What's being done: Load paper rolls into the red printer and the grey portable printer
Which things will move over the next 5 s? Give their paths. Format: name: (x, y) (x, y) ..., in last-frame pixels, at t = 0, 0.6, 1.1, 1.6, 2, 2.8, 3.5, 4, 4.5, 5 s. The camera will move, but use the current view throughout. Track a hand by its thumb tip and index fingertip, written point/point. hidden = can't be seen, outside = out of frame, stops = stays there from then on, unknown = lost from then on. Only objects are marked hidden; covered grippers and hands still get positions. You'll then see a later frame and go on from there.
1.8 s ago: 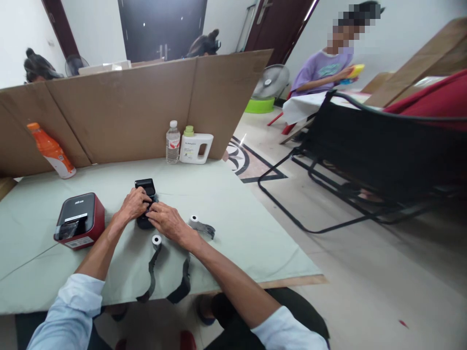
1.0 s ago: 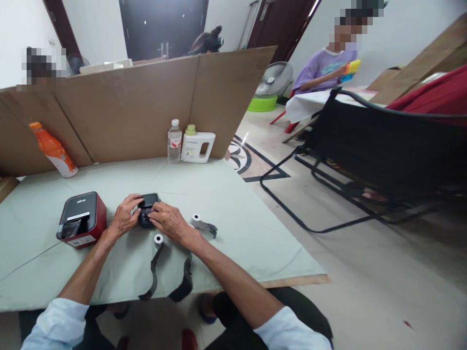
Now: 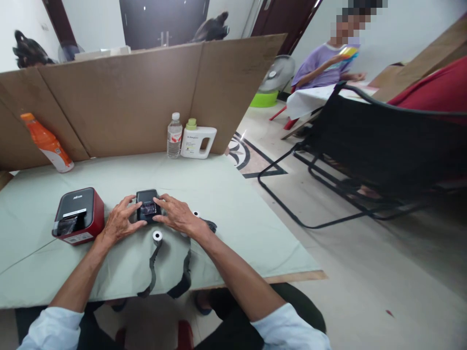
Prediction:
grey portable printer: (147, 206) (148, 205) (154, 195) (188, 187) (190, 193) stops
left hand: (143, 222)/(143, 204) (144, 224)/(144, 190) (153, 212)/(152, 178) (187, 204)/(186, 170) (182, 202)/(179, 169) (178, 213)/(187, 196) (165, 211)/(168, 200) (159, 221)/(166, 206) (65, 218)/(56, 205) (72, 223)/(67, 209)
right hand: (155, 218)/(152, 200) (171, 190)/(169, 176) (200, 191)/(199, 199) (201, 211)/(203, 215) (199, 211)/(202, 215) (197, 213)/(196, 215) (202, 246)/(205, 226) (206, 253)/(209, 230) (179, 232)/(182, 208) (72, 239)/(74, 219)

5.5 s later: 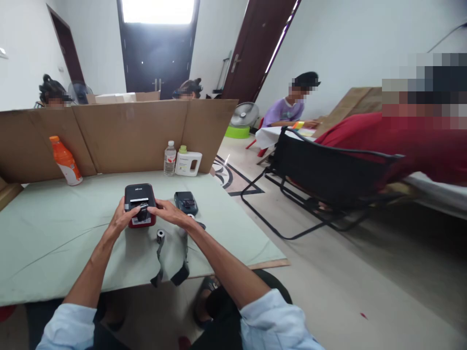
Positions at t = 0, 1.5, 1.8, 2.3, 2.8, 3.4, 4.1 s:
red printer with black lid: (140, 205) (149, 206) (150, 206) (150, 205) (150, 204) (152, 202) (151, 208)
left hand: (141, 205)/(134, 195) (137, 210)/(137, 203) (137, 208)/(137, 202) (139, 218)/(139, 209) stops
right hand: (147, 209)/(143, 205) (159, 217)/(153, 200) (159, 217)/(155, 199) (160, 218)/(154, 204) (159, 218)/(154, 208) stops

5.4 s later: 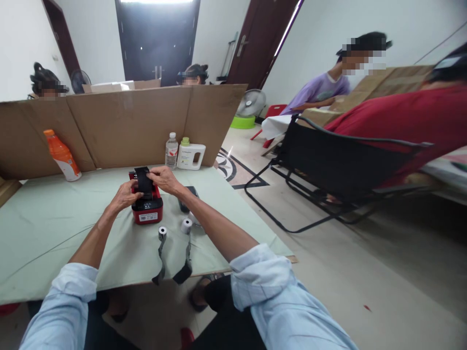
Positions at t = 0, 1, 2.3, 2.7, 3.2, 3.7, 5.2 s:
paper roll with short grey strip: (193, 218) hidden (192, 217) (186, 226) (186, 227) (186, 228) (212, 229)
thin black paper roll: (144, 182) (141, 209) (163, 191) (169, 189) (196, 205) (184, 216) (208, 228)
left hand: (142, 195)/(144, 185) (129, 210)/(133, 207) (158, 188)/(167, 184) (163, 186)/(171, 181) (191, 204)/(196, 202) (186, 220)/(188, 214) (217, 224)/(212, 223)
right hand: (147, 174)/(154, 181) (163, 212)/(162, 215) (188, 228)/(182, 214) (177, 233)/(176, 227) (195, 226)/(200, 202) (224, 255)/(212, 228) (205, 226)/(199, 222)

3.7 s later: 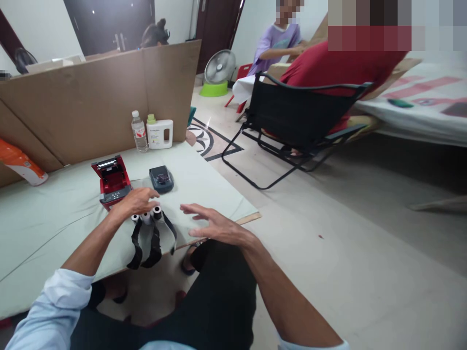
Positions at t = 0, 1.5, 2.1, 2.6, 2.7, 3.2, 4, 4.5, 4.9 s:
paper roll with black strip: (136, 221) (136, 221) (136, 221) (136, 221) (136, 221) (136, 221) (136, 239) (133, 238) (132, 222)
paper roll with black strip: (147, 219) (147, 219) (147, 219) (157, 211) (158, 212) (150, 218) (145, 217) (141, 219) (142, 220)
paper roll with short grey strip: (157, 213) (180, 208) (163, 205) (161, 205) (162, 205) (160, 206) (165, 205) (166, 205) (171, 205)
thin black paper roll: (153, 201) (179, 207) (173, 204) (171, 205) (171, 206) (168, 211) (156, 213) (147, 215) (148, 215)
left hand: (154, 206)/(158, 199) (177, 204)/(175, 204) (162, 210)/(156, 205) (160, 215)/(157, 208) (159, 215)/(158, 209) (160, 207)/(153, 210) (141, 220)/(144, 217) (140, 222)/(144, 210) (132, 225)/(140, 212)
right hand: (187, 232)/(177, 208) (174, 207)/(169, 204) (165, 209)/(159, 205) (163, 210)/(158, 206) (162, 210)/(157, 205) (163, 204)/(157, 197) (162, 205)/(164, 211) (162, 205)/(163, 210) (167, 203)/(168, 205)

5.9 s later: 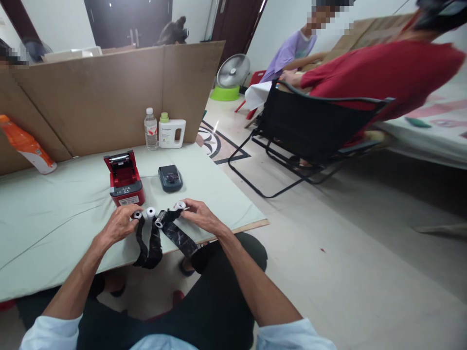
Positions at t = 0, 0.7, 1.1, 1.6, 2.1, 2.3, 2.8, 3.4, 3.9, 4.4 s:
paper roll with black strip: (138, 217) (132, 215) (135, 212) (124, 205) (120, 185) (119, 184) (132, 201) (135, 218) (135, 229) (137, 234)
left hand: (135, 219)/(144, 213) (131, 217)/(137, 213) (129, 214)/(132, 207) (115, 210)/(123, 202) (112, 185)/(119, 179) (111, 183)/(117, 177) (130, 212)/(132, 202) (137, 236)/(136, 210) (133, 248)/(137, 210) (137, 251)/(140, 212)
right hand: (181, 214)/(176, 211) (187, 210)/(176, 198) (146, 214)/(144, 202) (130, 209)/(131, 198) (122, 198)/(123, 191) (127, 195)/(129, 188) (138, 200)/(134, 203) (145, 216)/(133, 224) (146, 224)/(134, 233) (144, 230)/(136, 237)

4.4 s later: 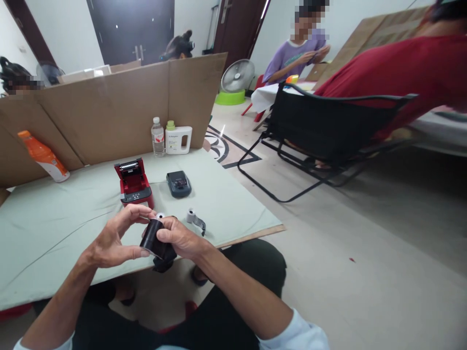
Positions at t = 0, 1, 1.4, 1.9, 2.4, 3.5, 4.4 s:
paper roll with black strip: (151, 236) (149, 239) (150, 222) (145, 238) (140, 222) (134, 192) hidden
left hand: (151, 254)/(153, 215) (140, 247)/(162, 223) (139, 235)/(149, 212) (145, 255)/(154, 217) (137, 230)/(140, 219) (126, 183)/(129, 184) (125, 203)/(126, 190)
right hand: (158, 233)/(150, 241) (149, 237)/(145, 240) (150, 220)/(143, 222) (149, 235)/(143, 240) (140, 224)/(137, 225) (134, 205)/(133, 201) (132, 212)/(130, 207)

